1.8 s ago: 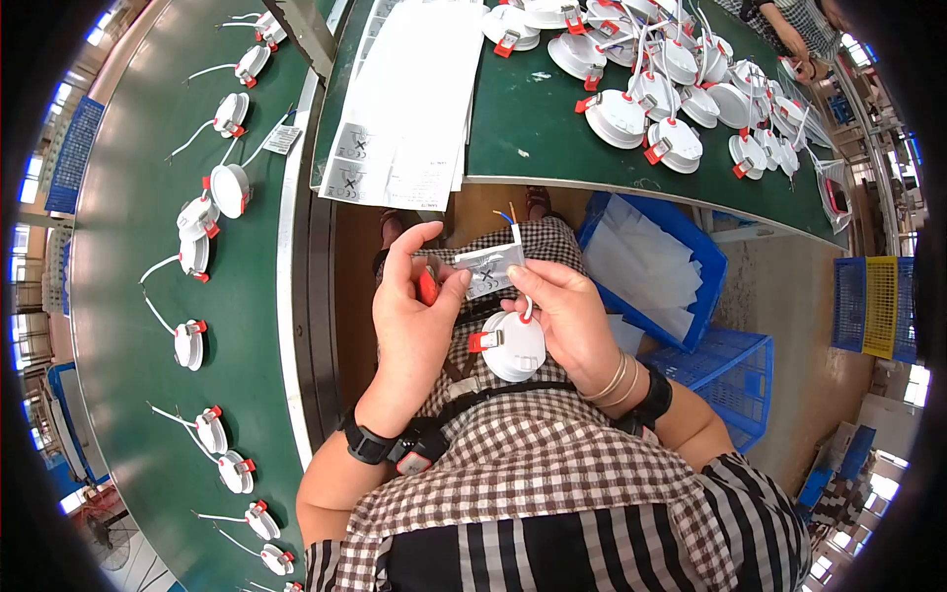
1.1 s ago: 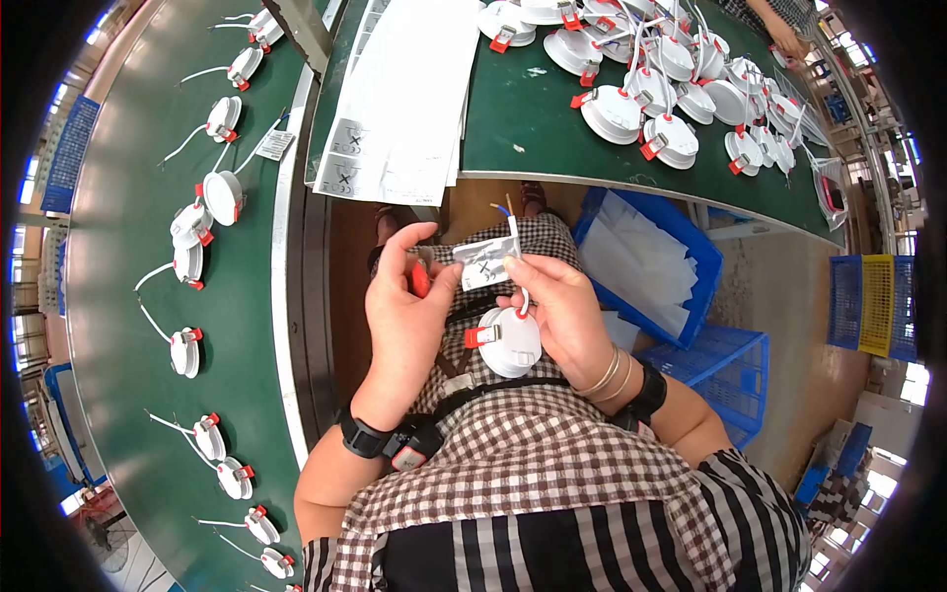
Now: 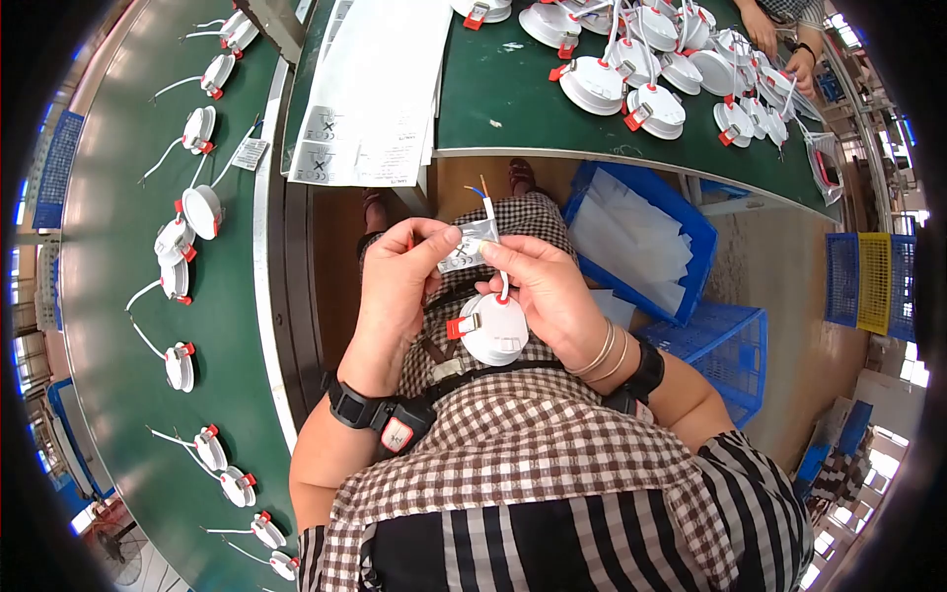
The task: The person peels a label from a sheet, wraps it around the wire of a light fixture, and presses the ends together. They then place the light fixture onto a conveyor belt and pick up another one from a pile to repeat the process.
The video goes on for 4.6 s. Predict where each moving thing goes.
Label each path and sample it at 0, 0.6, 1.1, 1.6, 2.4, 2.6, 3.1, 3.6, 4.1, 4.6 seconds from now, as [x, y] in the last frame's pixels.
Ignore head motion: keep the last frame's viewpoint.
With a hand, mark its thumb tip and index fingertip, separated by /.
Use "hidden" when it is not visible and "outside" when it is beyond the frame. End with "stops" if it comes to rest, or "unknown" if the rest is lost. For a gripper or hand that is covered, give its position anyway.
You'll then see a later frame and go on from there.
white round light fixture with red clips: [493, 329] [490, 322] [494, 309] [462, 287] [101, 290] stops
silver printed label: [468, 246] [463, 235] [471, 228] [424, 202] [113, 331] stops
small red knife: hidden hidden [450, 288] [386, 282] [194, 330] [240, 312] [258, 265] [319, 89] [325, 80] hidden
silver printed label: [323, 124] [323, 124] [323, 124] [323, 124] [323, 124] [323, 124] [323, 124] [323, 124] [323, 124] [345, 67]
left hand: [452, 231]/[451, 235] [423, 219]/[423, 217] [489, 309]/[484, 278] [429, 296]/[423, 254] [163, 304]/[183, 285] [225, 298]/[239, 283] [253, 274]/[269, 262] [316, 95]/[305, 96] [319, 86]/[309, 90] [344, 84]/[324, 84]
right hand: [491, 247]/[485, 245] [496, 237]/[492, 235] [499, 213]/[493, 214] [529, 100]/[501, 107] [366, 176]/[354, 165] [350, 171]/[331, 117] [387, 128]/[378, 88] [369, 111]/[353, 70] [368, 107]/[355, 67] [367, 59]/[362, 50]

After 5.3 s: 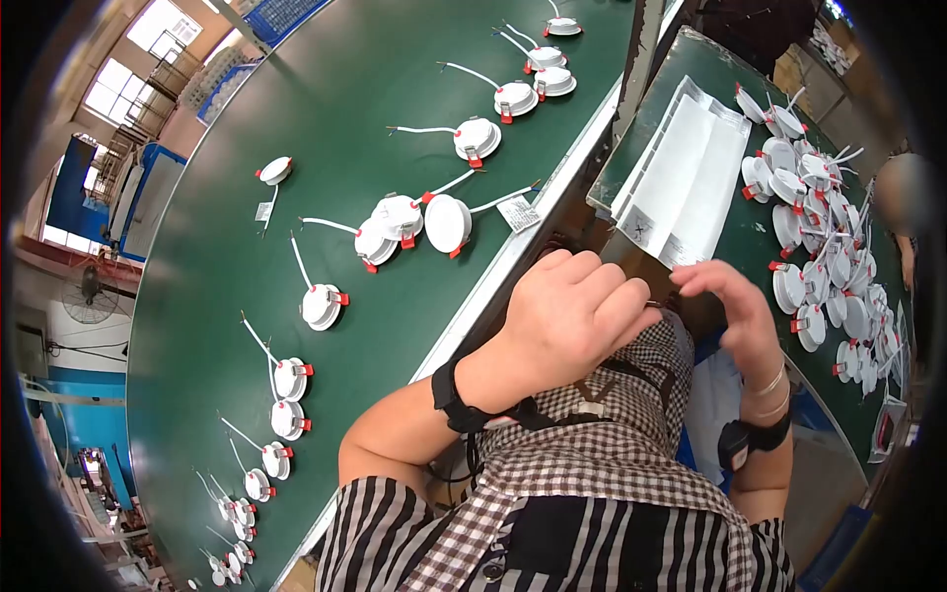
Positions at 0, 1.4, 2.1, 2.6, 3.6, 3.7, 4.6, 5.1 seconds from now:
small red knife: hidden [378, 395] [268, 481] [273, 488] hidden hidden hidden [602, 391]
silver printed label: [660, 300] [478, 330] [330, 458] [333, 470] [328, 497] [344, 487] [656, 379] [640, 384]
bunch of white light fixtures: [321, 306] [321, 306] [320, 312] [296, 370] [231, 368] [297, 303] [881, 255] [887, 250]
left hand: [644, 316]/[629, 297] [398, 370]/[393, 359] [285, 462]/[270, 455] [288, 470]/[276, 466] [280, 494]/[276, 489] [284, 482]/[278, 480] [636, 382]/[652, 374] [615, 378]/[629, 369]
right hand: [712, 326]/[690, 293] [588, 280]/[565, 269] [285, 281]/[298, 280] [258, 347]/[267, 347] [191, 349]/[197, 335] [259, 241]/[272, 210] [903, 250]/[902, 251] [915, 246]/[912, 249]

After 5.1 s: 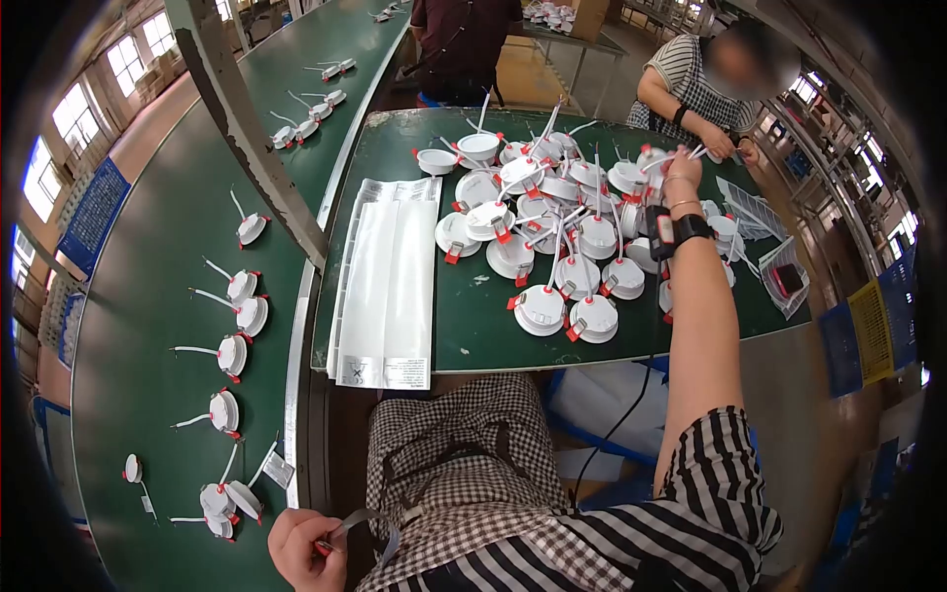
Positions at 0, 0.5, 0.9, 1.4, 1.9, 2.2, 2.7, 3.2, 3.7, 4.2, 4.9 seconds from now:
small red knife: [324, 546] [339, 534] [360, 502] [402, 459] [377, 499] [344, 527] outside [237, 581] [230, 563] [224, 536] [219, 522]
silver printed label: [370, 521] [391, 517] [416, 497] [451, 467] [431, 499] [387, 525] [263, 566] [244, 554] [246, 533] [241, 504] [222, 500]
bunch of white light fixtures: [645, 175] [493, 354] [543, 272] [564, 257] [558, 256] [558, 256] hidden hidden hidden hidden hidden
bunch of white light fixtures: [223, 411] [223, 411] [223, 411] [223, 411] [223, 411] [223, 411] [223, 411] [232, 394] [249, 329] [249, 306] [230, 251]
left hand: [336, 533]/[330, 530] [352, 520]/[347, 519] [380, 489]/[378, 485] [416, 450]/[418, 441] [386, 496]/[389, 476] [346, 525]/[339, 512] [260, 576]/[249, 578] [242, 565]/[231, 565] [236, 545]/[226, 545] [231, 519]/[221, 518] [223, 510]/[210, 505]
right hand: [679, 140]/[677, 144] [506, 277]/[504, 272] [550, 215]/[545, 212] [579, 194]/[574, 192] [594, 200]/[588, 191] [533, 291]/[530, 269] [185, 440]/[169, 376] [178, 391]/[176, 374] [203, 307]/[209, 295] [209, 284]/[211, 284] [184, 256]/[201, 251]

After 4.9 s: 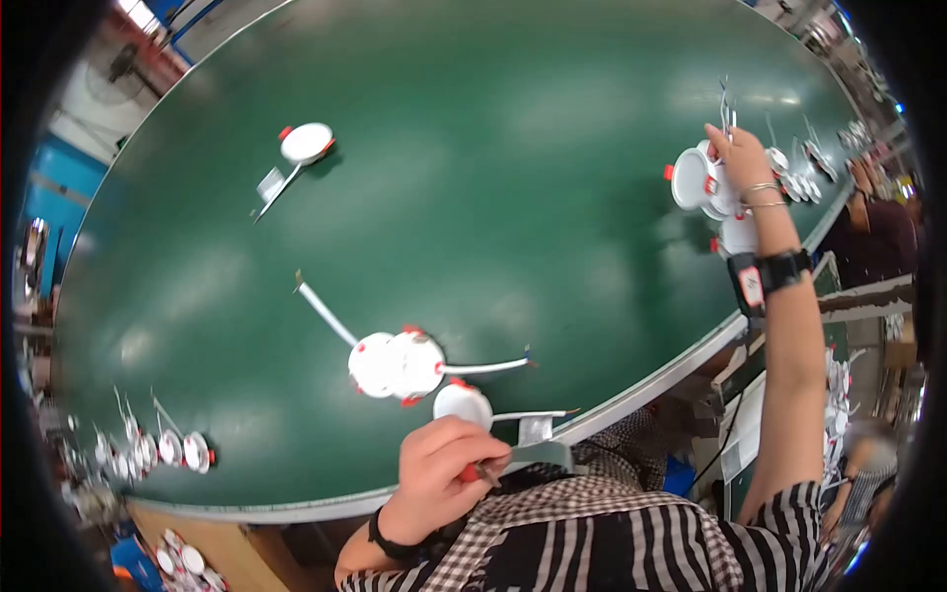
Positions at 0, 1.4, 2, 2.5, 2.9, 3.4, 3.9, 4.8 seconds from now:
small red knife: [476, 472] [396, 522] hidden hidden hidden hidden hidden [697, 575]
silver printed label: [533, 471] [476, 511] [506, 508] [611, 538] hidden hidden hidden [687, 583]
bunch of white light fixtures: [710, 185] [572, 303] [488, 201] [790, 467] [775, 466] stops
white round light fixture with red clips: hidden hidden hidden outside outside outside outside [784, 562]
left hand: [496, 457]/[498, 451] [430, 504]/[417, 506] [443, 492]/[442, 498] [588, 530]/[599, 537] [663, 550]/[679, 556] [693, 551]/[706, 554] [691, 560]/[701, 562] [695, 568]/[706, 571]
right hand: [701, 136]/[712, 157] [504, 368]/[524, 332] [561, 251]/[579, 239] [825, 527]/[819, 526] [805, 517]/[804, 521] [794, 523]/[813, 528] [749, 585]/outside [776, 546]/[782, 548]

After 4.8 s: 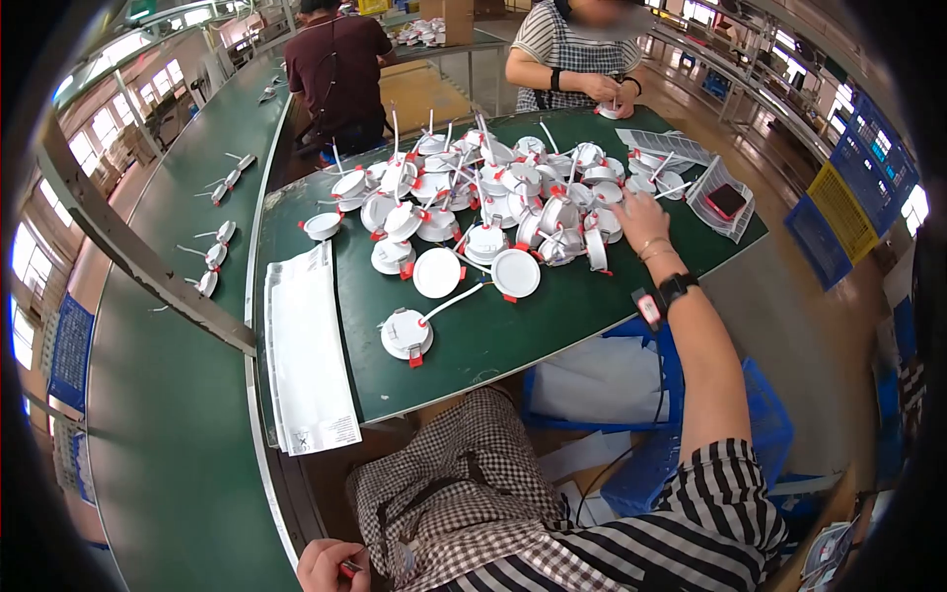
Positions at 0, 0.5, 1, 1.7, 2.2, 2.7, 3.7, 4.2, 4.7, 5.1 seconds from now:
small red knife: [349, 568] [336, 578] [318, 582] outside outside outside [206, 586] [161, 529] hidden hidden
silver printed label: [402, 559] [387, 571] [363, 564] outside outside outside [208, 554] [170, 506] [198, 528] [222, 545]
bunch of white light fixtures: [215, 258] [215, 258] [215, 258] [215, 258] [215, 258] [215, 258] [215, 258] [224, 280] [186, 354] [158, 437]
left hand: [362, 556]/[359, 551] [351, 568]/[345, 564] [329, 572]/[323, 568] outside outside outside [207, 575]/[198, 571] [168, 521]/[161, 517] unknown
right hand: [606, 218]/[619, 198] [533, 254]/[572, 212] [556, 221]/[580, 204] [161, 449]/[166, 408] outside outside [168, 333]/[162, 288] [185, 287]/[191, 259] unknown

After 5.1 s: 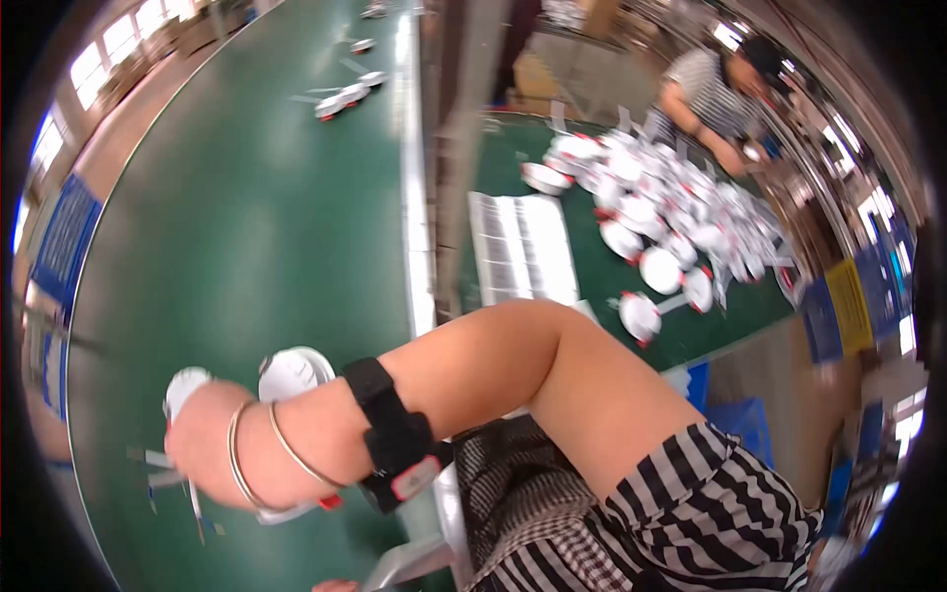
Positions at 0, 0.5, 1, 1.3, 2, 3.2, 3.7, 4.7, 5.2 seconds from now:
small red knife: hidden hidden hidden [517, 575] outside [583, 538] [558, 536] [537, 530] [537, 528]
silver printed label: [410, 561] [542, 575] [567, 521] [559, 516] [599, 543] [634, 492] [615, 494] [580, 485] [579, 484]
white label backing sheet: [633, 390] [633, 390] [633, 390] [633, 390] [690, 362] [530, 315] stops
bunch of white light fixtures: [266, 403] [676, 220] [700, 214] [707, 230] stops
white round light fixture with red clips: [639, 315] [639, 315] [639, 315] [639, 315] hidden [648, 330] [617, 494] [595, 514] [596, 512]
left hand: [363, 591]/[357, 587] outside [531, 566]/[542, 563] [523, 560]/[534, 555] [564, 577]/[565, 582] [595, 520]/[598, 514] [576, 519]/[572, 518] [553, 514]/[554, 519] [552, 513]/[553, 516]
right hand: [229, 459]/[224, 451] [693, 205]/[686, 185] [697, 216]/[701, 180] [702, 359]/[708, 341] [708, 377]/[702, 358] [678, 320]/[667, 322] [615, 470]/[599, 463] [594, 499]/[576, 495] [596, 494]/[576, 496]

